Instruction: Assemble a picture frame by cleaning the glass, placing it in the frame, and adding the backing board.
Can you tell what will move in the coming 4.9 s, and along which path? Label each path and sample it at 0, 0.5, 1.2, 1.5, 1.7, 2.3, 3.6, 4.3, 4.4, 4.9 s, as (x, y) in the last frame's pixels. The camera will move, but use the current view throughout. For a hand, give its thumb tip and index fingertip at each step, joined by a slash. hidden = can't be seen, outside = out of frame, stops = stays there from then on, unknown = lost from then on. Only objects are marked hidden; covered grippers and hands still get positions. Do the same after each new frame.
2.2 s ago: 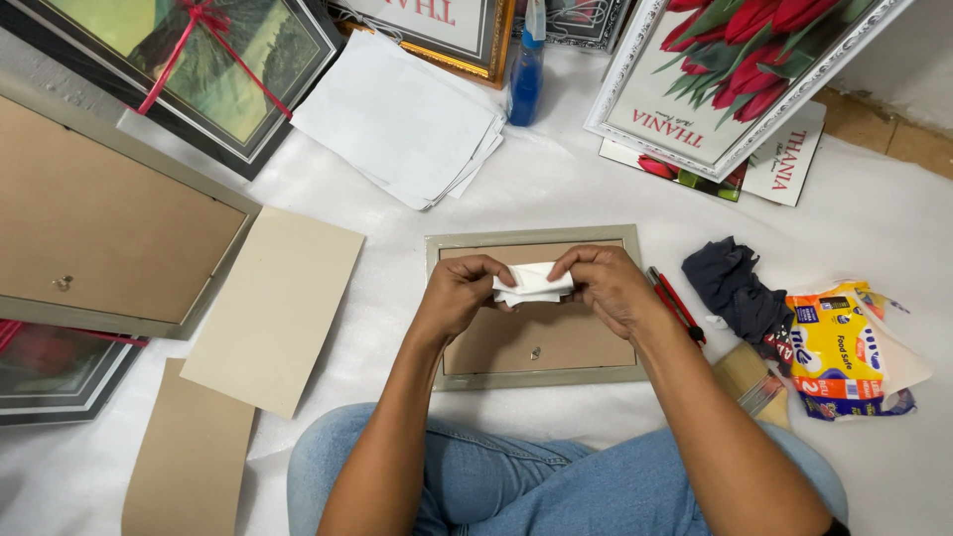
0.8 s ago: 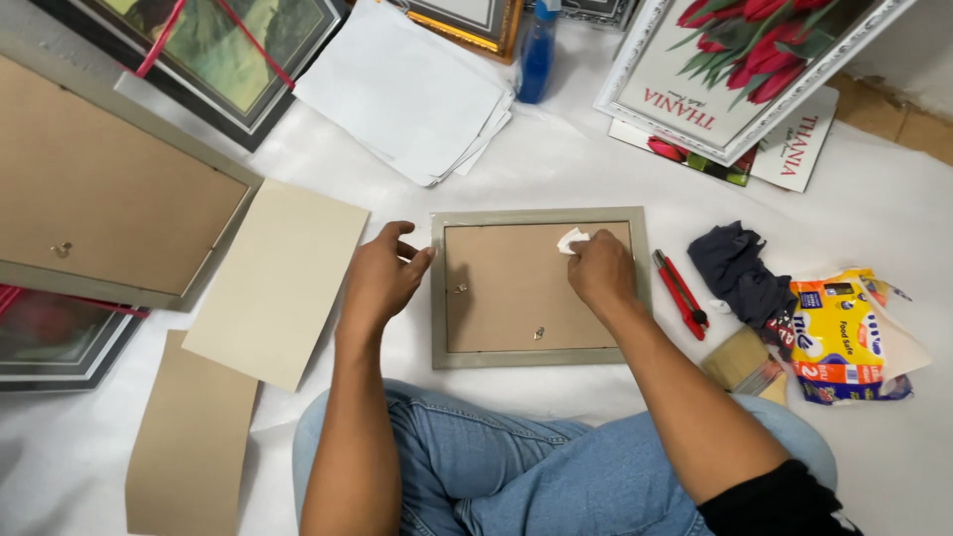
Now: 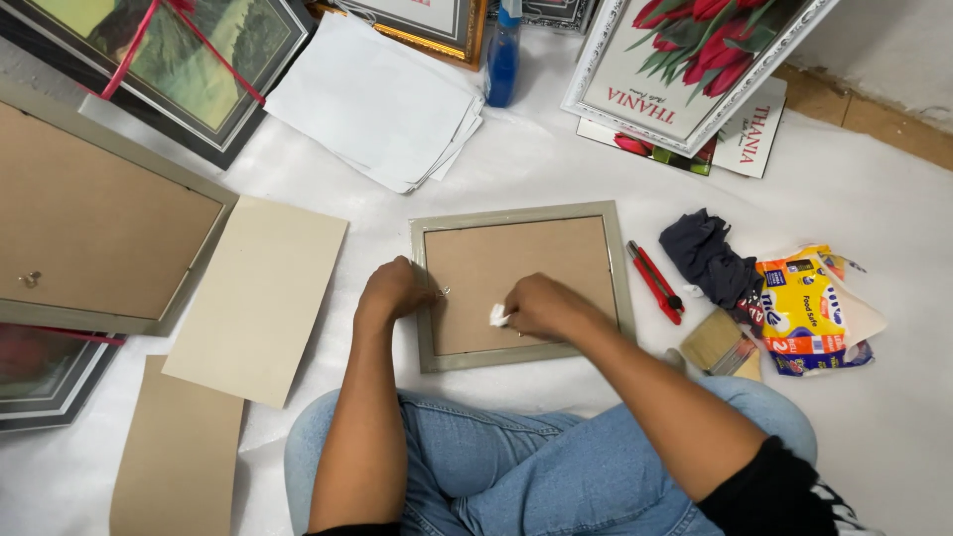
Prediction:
small white picture frame with brown backing: (521, 284) (521, 284) (516, 285) (517, 285) (520, 274) (523, 176) (506, 206) (502, 213) (508, 225) (543, 206)
folded white tissue: (500, 316) (684, 285) (669, 293) stops
left hand: (436, 307)/(407, 279) (431, 302)/(408, 284) (429, 300)/(406, 279) (432, 294)/(403, 276) (432, 279)/(402, 270) (406, 213)/(365, 204) (392, 218)/(374, 190) (395, 218)/(369, 192) (380, 226)/(373, 187) (418, 223)/(410, 228)
right hand: (520, 317)/(514, 315) (609, 265)/(626, 256) (602, 276)/(625, 254) (602, 273)/(627, 251) (602, 257)/(632, 238) (628, 182)/(677, 160) (619, 194)/(621, 167) (600, 201)/(623, 167) (610, 208)/(627, 169) (678, 165)/(649, 207)

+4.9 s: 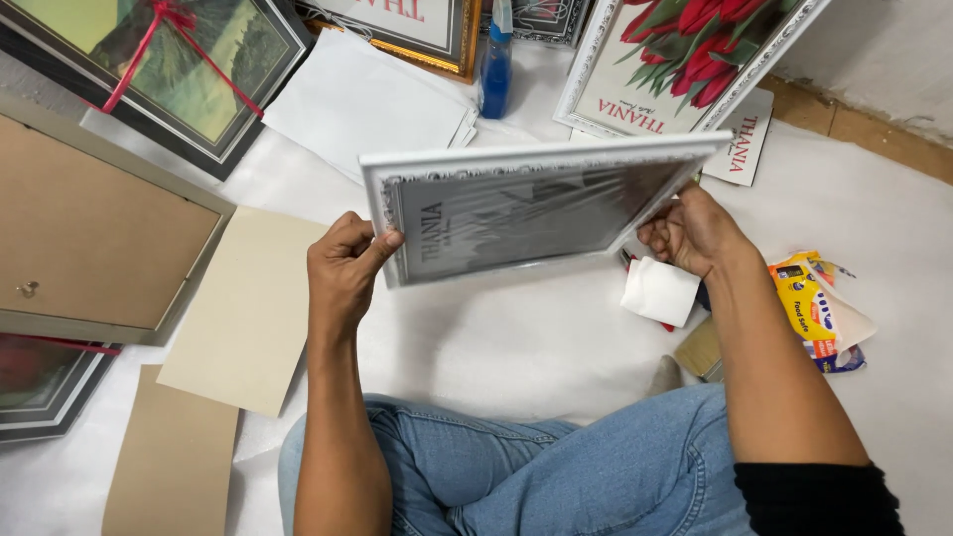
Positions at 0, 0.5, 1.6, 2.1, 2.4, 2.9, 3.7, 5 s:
small white picture frame with brown backing: (532, 213) (486, 248) (454, 245) stops
folded white tissue: (660, 290) (660, 290) (597, 282) (384, 374) (330, 378) (359, 352) (495, 314) (307, 326)
left hand: (404, 231)/(397, 235) (407, 232)/(400, 235) (389, 229)/(386, 232) (390, 227)/(387, 229) (393, 230)/(388, 230) (395, 228)/(389, 229) (399, 228)/(392, 230) (294, 223)/(384, 242)
right hand: (666, 171)/(638, 214) (623, 206)/(619, 239) (633, 276)/(652, 258) (423, 353)/(469, 311) (437, 364)/(463, 300) (384, 386)/(418, 321) (500, 270)/(547, 273) (374, 357)/(374, 303)

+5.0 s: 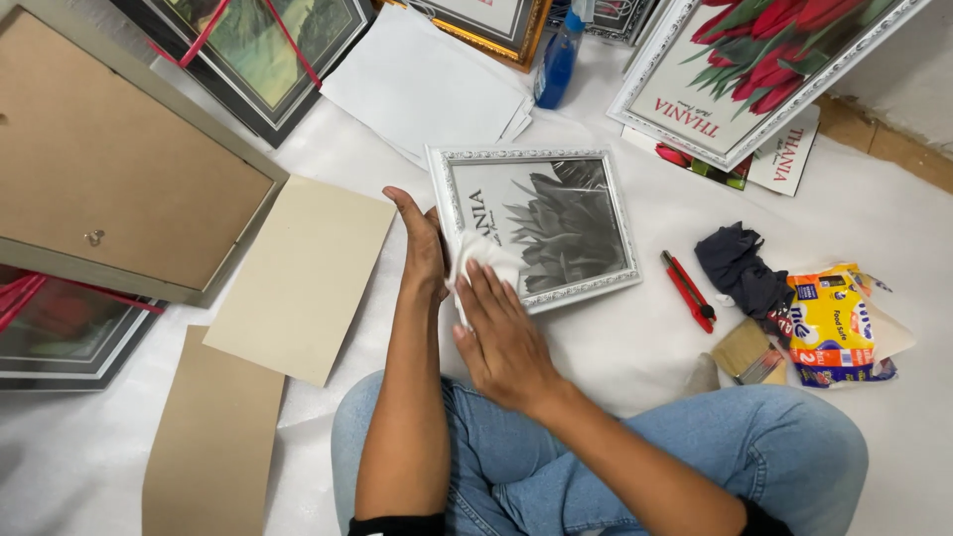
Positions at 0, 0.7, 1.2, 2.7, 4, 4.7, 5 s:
small white picture frame with brown backing: (536, 226) (547, 231) (536, 232) (539, 230) (559, 230) (550, 246) (552, 250)
folded white tissue: (484, 268) (462, 146) (602, 158) (604, 193) hidden hidden hidden
left hand: (383, 190)/(459, 218) (385, 194)/(462, 213) (465, 194)/(465, 212) (475, 197)/(469, 212) (343, 245)/(415, 246) (426, 217)/(400, 193) (464, 232)/(455, 236)
right hand: (456, 326)/(456, 275) (433, 181)/(438, 155) (583, 164)/(587, 158) (565, 221)/(590, 203) (704, 191)/(667, 232) (680, 231)/(658, 201) (659, 235)/(661, 213)

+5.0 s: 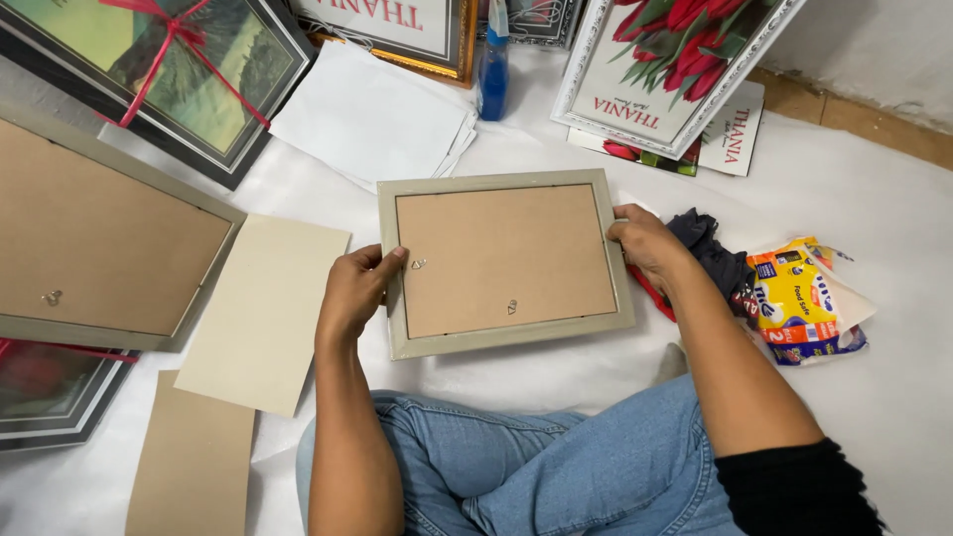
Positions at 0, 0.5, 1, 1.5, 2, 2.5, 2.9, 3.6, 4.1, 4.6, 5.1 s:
small white picture frame with brown backing: (503, 261) (503, 284) stops
folded white tissue: hidden (635, 218) (628, 220) (614, 227) stops
paintbrush with orange-tipped handle: (744, 341) (744, 341) (744, 341) (724, 350) (745, 301) (540, 261) (468, 349) (557, 309) (560, 306) (422, 259) (438, 256)
left hand: (402, 254)/(399, 259) (424, 297)/(402, 292) (413, 306)/(398, 307) (419, 312)/(408, 308) (410, 319)/(383, 301) (432, 325)/(363, 274) (434, 320)/(371, 279) (435, 320)/(371, 276) (419, 307)/(375, 278) (382, 296)/(378, 287) (405, 311)/(380, 287)
right hand: (608, 234)/(611, 211) (593, 259)/(602, 237) (628, 244)/(633, 240) (740, 383)/(752, 364) (776, 340)/(806, 298) (611, 284)/(543, 246) (479, 355)/(464, 338) (572, 316)/(555, 297) (570, 309)/(552, 288) (424, 274)/(414, 258) (445, 260)/(436, 239)

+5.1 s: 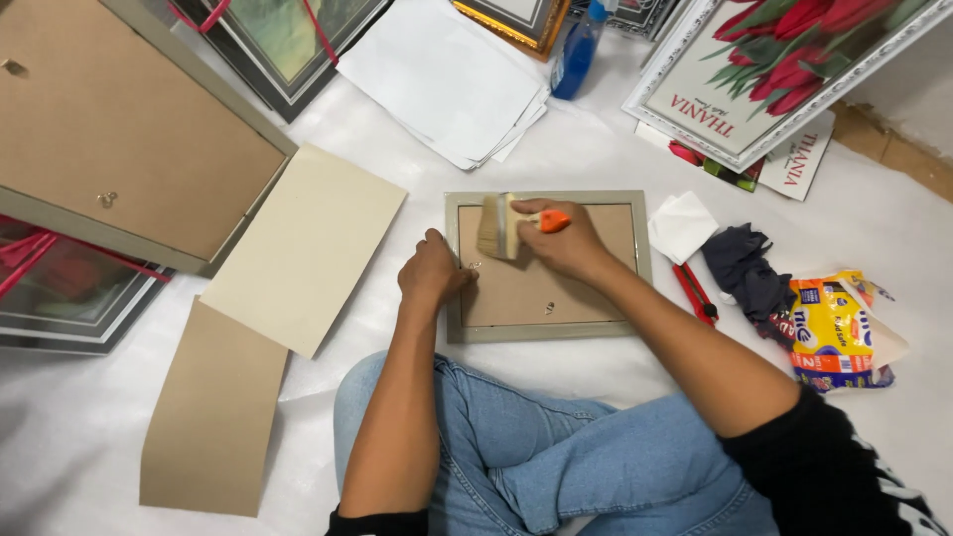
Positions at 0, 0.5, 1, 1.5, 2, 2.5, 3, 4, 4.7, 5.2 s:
paintbrush with orange-tipped handle: (514, 225) (653, 248) (535, 329) (671, 283) (649, 241) (498, 216) (665, 287) (510, 317) (646, 203) (645, 296)
left hand: (465, 275)/(440, 246) (466, 281)/(443, 239) (466, 277)/(442, 231) (464, 277)/(442, 233) (464, 276)/(441, 231) (465, 275)/(440, 228) (463, 276)/(438, 229) (454, 252)/(431, 243) (468, 267)/(440, 250) (468, 257)/(441, 247)
right hand: (527, 230)/(517, 207) (663, 262)/(650, 237) (555, 342)/(536, 314) (667, 295)/(659, 273) (651, 242)/(645, 222) (509, 218)/(503, 193) (669, 291)/(660, 275) (520, 308)/(509, 293) (647, 198)/(644, 193) (633, 321)/(633, 301)

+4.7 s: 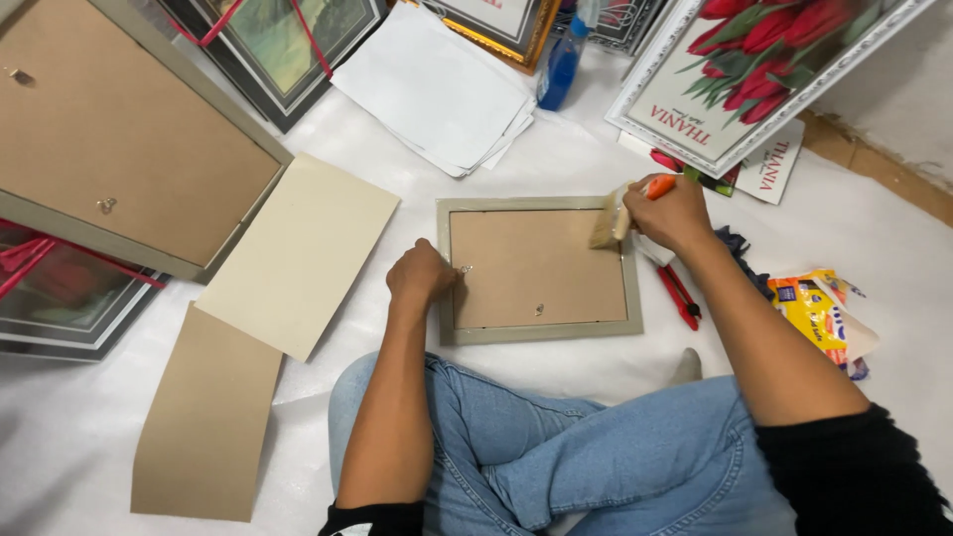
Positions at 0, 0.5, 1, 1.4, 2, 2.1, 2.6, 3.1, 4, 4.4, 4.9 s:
paintbrush with orange-tipped handle: (625, 210) (627, 299) (555, 311) (580, 280) (637, 252) (569, 241) (558, 210) (597, 342) (710, 354) (710, 354) hidden
left hand: (456, 274)/(429, 258) (456, 265)/(430, 256) (448, 260)/(427, 255) (447, 265)/(430, 255) (456, 274)/(430, 256) (459, 278)/(430, 255) (454, 286)/(430, 255) (457, 289)/(429, 257) (400, 253)/(387, 243) (398, 272)/(388, 265) (349, 258)/(327, 241)
right hand: (626, 205)/(623, 201) (616, 324)/(617, 305) (567, 320)/(554, 303) (589, 283)/(581, 259) (642, 259)/(634, 236) (581, 248)/(573, 223) (566, 201)/(565, 192) (613, 362)/(602, 352) (676, 329)/(687, 315) (649, 306)/(648, 292) (645, 310)/(648, 293)

